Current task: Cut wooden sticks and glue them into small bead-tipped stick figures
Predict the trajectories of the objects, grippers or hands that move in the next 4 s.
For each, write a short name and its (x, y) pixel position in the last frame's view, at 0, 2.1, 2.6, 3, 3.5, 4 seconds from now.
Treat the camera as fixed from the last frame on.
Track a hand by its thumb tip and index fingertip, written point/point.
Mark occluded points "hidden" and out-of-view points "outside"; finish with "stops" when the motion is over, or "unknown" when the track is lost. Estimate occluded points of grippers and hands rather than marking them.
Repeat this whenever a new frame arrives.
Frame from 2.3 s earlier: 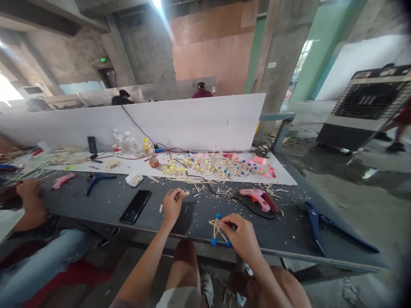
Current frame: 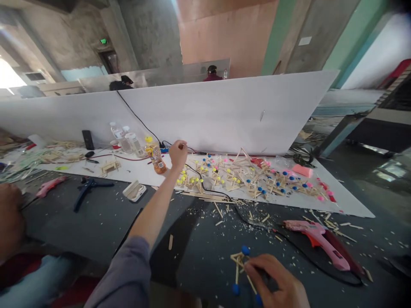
left hand: (185, 149)/(187, 147) (209, 198)/(212, 196) (209, 197)/(213, 193) (208, 195)/(213, 190) (219, 231)/(221, 220) (209, 232)/(212, 223)

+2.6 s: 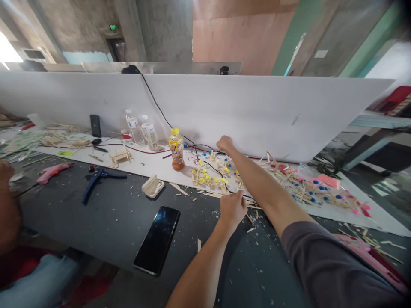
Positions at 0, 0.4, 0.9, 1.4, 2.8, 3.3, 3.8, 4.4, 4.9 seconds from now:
dark blue hand cutter: hidden outside outside outside outside (395, 294) (381, 290) (356, 276) (357, 285)
thin wooden stick: hidden hidden hidden hidden (345, 294) (376, 291) outside outside outside
left hand: (241, 198)/(243, 195) (241, 196)/(244, 191) (270, 240)/(266, 226) (253, 238)/(252, 229) (363, 295)/(333, 276) outside/(372, 295) outside outside outside
right hand: (217, 146)/(220, 146) (282, 176)/(295, 193) unknown

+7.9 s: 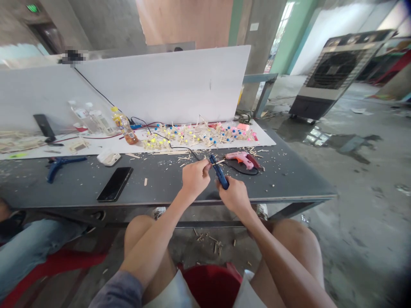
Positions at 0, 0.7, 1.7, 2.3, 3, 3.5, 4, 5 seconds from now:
dark blue hand cutter: (220, 173) (216, 174) (209, 175) (198, 163) (224, 159) (235, 158) (231, 157) (212, 164)
thin wooden stick: (215, 163) (212, 164) hidden hidden hidden hidden (213, 161) (199, 157)
left hand: (207, 166)/(209, 172) (207, 166)/(207, 174) (197, 168)/(198, 174) (185, 155)/(186, 161) (190, 149)/(188, 154) (201, 148)/(201, 154) (214, 159)/(213, 162) (204, 154)/(201, 159)
right hand: (218, 181)/(221, 188) (217, 183)/(220, 189) (208, 183)/(211, 189) (194, 167)/(198, 174) (219, 166)/(223, 173) (227, 167)/(230, 170) (216, 162)/(219, 162) (210, 174)/(211, 177)

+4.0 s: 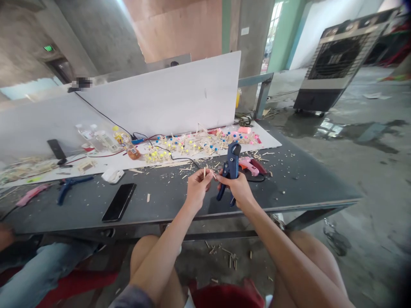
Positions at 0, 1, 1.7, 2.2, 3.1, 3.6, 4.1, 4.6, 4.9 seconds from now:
dark blue hand cutter: (232, 168) (213, 176) (214, 177) (214, 176) (215, 175) (214, 177) (214, 177) (214, 175) (222, 169)
thin wooden stick: (213, 174) (198, 171) (199, 172) (199, 172) (198, 170) (198, 171) (198, 171) (197, 170) (201, 171)
left hand: (213, 172)/(213, 174) (202, 168)/(201, 172) (204, 171)/(203, 173) (204, 172)/(203, 176) (203, 169)/(200, 173) (203, 170)/(201, 174) (203, 170)/(202, 173) (202, 169)/(200, 174) (204, 170)/(201, 170)
right hand: (216, 175)/(220, 174) (212, 187)/(213, 189) (214, 187)/(215, 189) (216, 187)/(217, 189) (216, 185)/(218, 188) (214, 186)/(217, 189) (216, 186)/(218, 188) (215, 185)/(219, 189) (215, 178)/(217, 181)

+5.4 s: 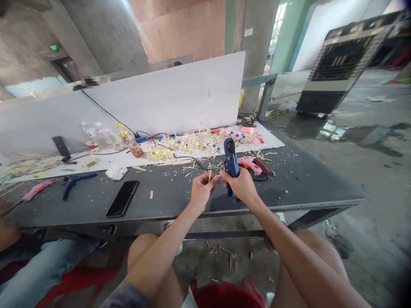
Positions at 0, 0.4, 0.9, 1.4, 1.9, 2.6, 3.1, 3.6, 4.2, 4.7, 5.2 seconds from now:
dark blue hand cutter: (231, 163) (228, 164) (229, 162) (226, 164) (229, 164) (234, 163) (240, 161) (246, 158) (242, 159) stops
thin wooden stick: (215, 177) (215, 179) (217, 179) (219, 193) (217, 183) (213, 176) (214, 172) (223, 177) stops
left hand: (221, 176)/(219, 182) (222, 177)/(224, 188) (217, 175)/(220, 184) (221, 181)/(216, 179) (210, 172)/(207, 170) (204, 170)/(199, 172) (206, 172)/(200, 176) (221, 181)/(222, 181) (221, 179)/(219, 175) (226, 185)/(224, 183) (227, 186)/(224, 186)
right hand: (221, 172)/(223, 174) (220, 175)/(221, 173) (220, 174)/(221, 172) (217, 177)/(219, 174) (218, 176)/(221, 174) (220, 176)/(224, 172) (221, 171)/(224, 166) (228, 164)/(234, 162) (225, 166)/(229, 164) stops

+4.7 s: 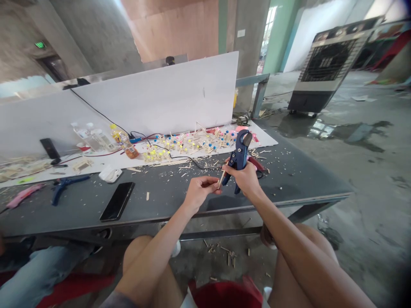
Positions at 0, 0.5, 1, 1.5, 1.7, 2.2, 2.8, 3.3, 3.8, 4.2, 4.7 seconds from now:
dark blue hand cutter: (238, 157) (236, 157) (236, 156) (234, 158) (237, 158) (226, 175) (219, 184) (217, 185) (216, 188) (213, 190) (210, 189)
thin wooden stick: (222, 177) (222, 176) (222, 177) (221, 177) (217, 171) (207, 167) (211, 170) (211, 172) (211, 175) (209, 177) (205, 177)
left hand: (223, 184)/(220, 181) (223, 184)/(220, 184) (224, 186)/(221, 185) (224, 189)/(220, 186) (219, 185)/(215, 181) (207, 178)/(200, 164) (209, 182)/(204, 167) (208, 184)/(205, 170) (207, 187)/(204, 173) (205, 189)/(202, 176) (202, 188)/(199, 176)
right hand: (222, 165)/(226, 163) (220, 166)/(226, 163) (220, 166)/(225, 164) (219, 167)/(224, 165) (224, 166)/(226, 163) (222, 187)/(227, 185) (216, 195)/(221, 192) (217, 195)/(222, 195) (217, 196)/(222, 199) (216, 200)/(220, 199) (212, 199)/(216, 198)

